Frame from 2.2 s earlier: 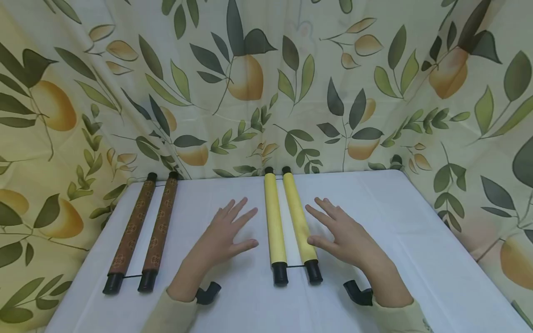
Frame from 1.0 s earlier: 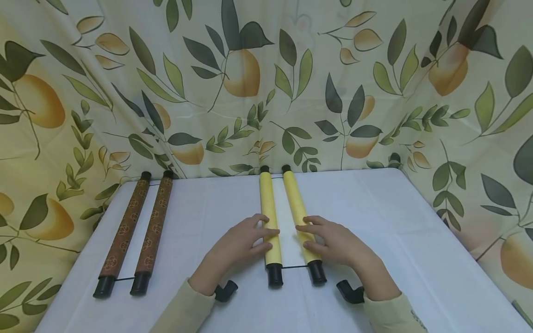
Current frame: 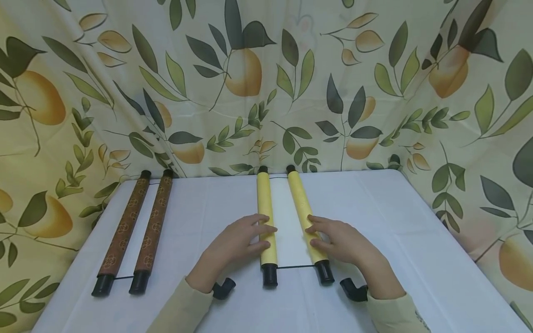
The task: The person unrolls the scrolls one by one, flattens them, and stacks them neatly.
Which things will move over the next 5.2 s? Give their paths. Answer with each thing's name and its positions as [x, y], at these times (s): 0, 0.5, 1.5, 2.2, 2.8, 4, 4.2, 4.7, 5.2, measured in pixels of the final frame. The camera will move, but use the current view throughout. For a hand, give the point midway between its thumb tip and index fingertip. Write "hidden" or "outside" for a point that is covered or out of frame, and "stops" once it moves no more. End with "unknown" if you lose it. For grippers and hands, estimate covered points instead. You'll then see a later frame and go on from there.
left hand: [282, 238] [278, 235] [271, 229] [265, 226] [261, 226] [250, 235] [249, 235] [239, 232] [234, 233]
right hand: [318, 237] [317, 237] [325, 237] [329, 236] [330, 233] [339, 237] [343, 236] [349, 234] [354, 235]

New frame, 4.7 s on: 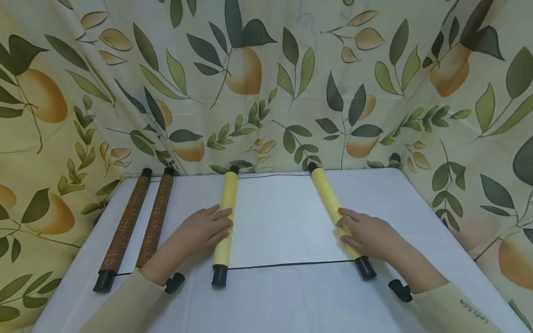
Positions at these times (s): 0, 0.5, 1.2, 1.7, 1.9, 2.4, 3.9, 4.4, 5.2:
left hand: [239, 229] [234, 230] [228, 231] [223, 232] [221, 233] [216, 233] [135, 220] [130, 220] [150, 216]
right hand: [348, 232] [354, 233] [359, 234] [364, 233] [366, 233] [372, 232] [265, 218] [184, 213] [160, 219]

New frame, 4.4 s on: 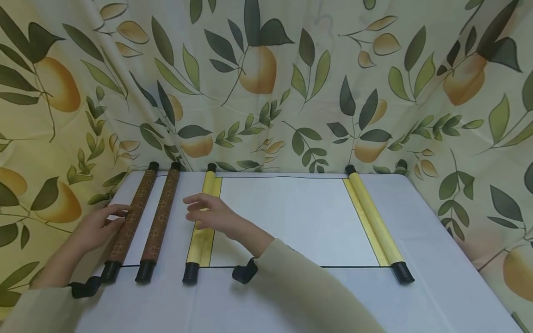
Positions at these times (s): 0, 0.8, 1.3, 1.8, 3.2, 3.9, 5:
brown patterned scroll with black ends: [147, 218] [156, 224] [179, 216] [210, 212] [276, 201] stops
left hand: [137, 214] [158, 211] [183, 201] [217, 197] [283, 190] [279, 191] [275, 187]
right hand: [193, 210] [169, 215] [188, 211] [219, 208] [287, 197] [291, 197] [293, 197]

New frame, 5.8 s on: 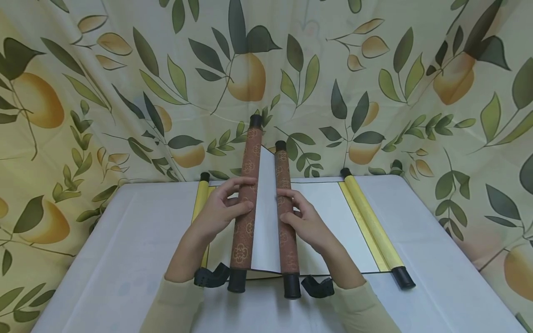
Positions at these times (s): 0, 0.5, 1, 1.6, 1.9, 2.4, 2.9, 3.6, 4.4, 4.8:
brown patterned scroll with black ends: [266, 209] [266, 208] [264, 208] [263, 208] [262, 207] [261, 207] [260, 207] [259, 207] [256, 205] [254, 204]
left hand: [263, 193] [261, 192] [257, 190] [255, 189] [253, 188] [250, 187] [249, 186] [245, 184] [238, 182] [234, 178]

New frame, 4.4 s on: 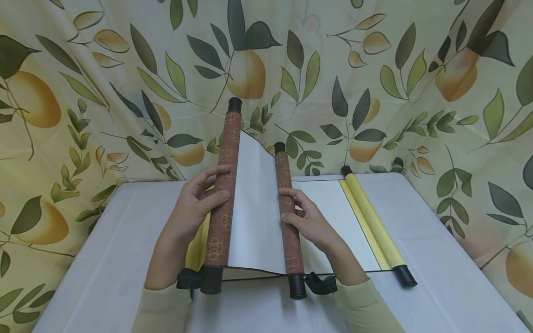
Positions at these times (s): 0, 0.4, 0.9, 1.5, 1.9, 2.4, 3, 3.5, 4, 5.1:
brown patterned scroll with black ends: [257, 204] [254, 204] [253, 203] [252, 203] [250, 203] [246, 203] [243, 202] [237, 202] [232, 206] [262, 224]
left hand: [238, 182] [234, 177] [232, 177] [229, 176] [224, 174] [219, 171] [212, 172] [200, 169] [193, 167] [220, 213]
right hand: [291, 203] [291, 203] [289, 205] [290, 204] [289, 205] [289, 206] [289, 206] [286, 208] [284, 212] [329, 209]

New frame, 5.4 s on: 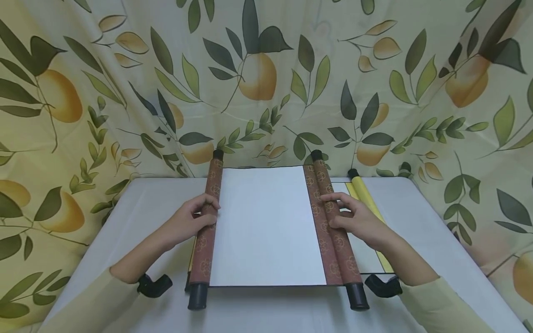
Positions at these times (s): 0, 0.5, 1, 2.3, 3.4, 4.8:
brown patterned scroll with black ends: [269, 223] [270, 224] [269, 225] [267, 226] [262, 227] [258, 225]
left hand: [226, 214] [225, 215] [221, 219] [211, 220] [201, 218] [191, 216]
right hand: [335, 211] [338, 211] [341, 212] [346, 213] [346, 213] [350, 214]

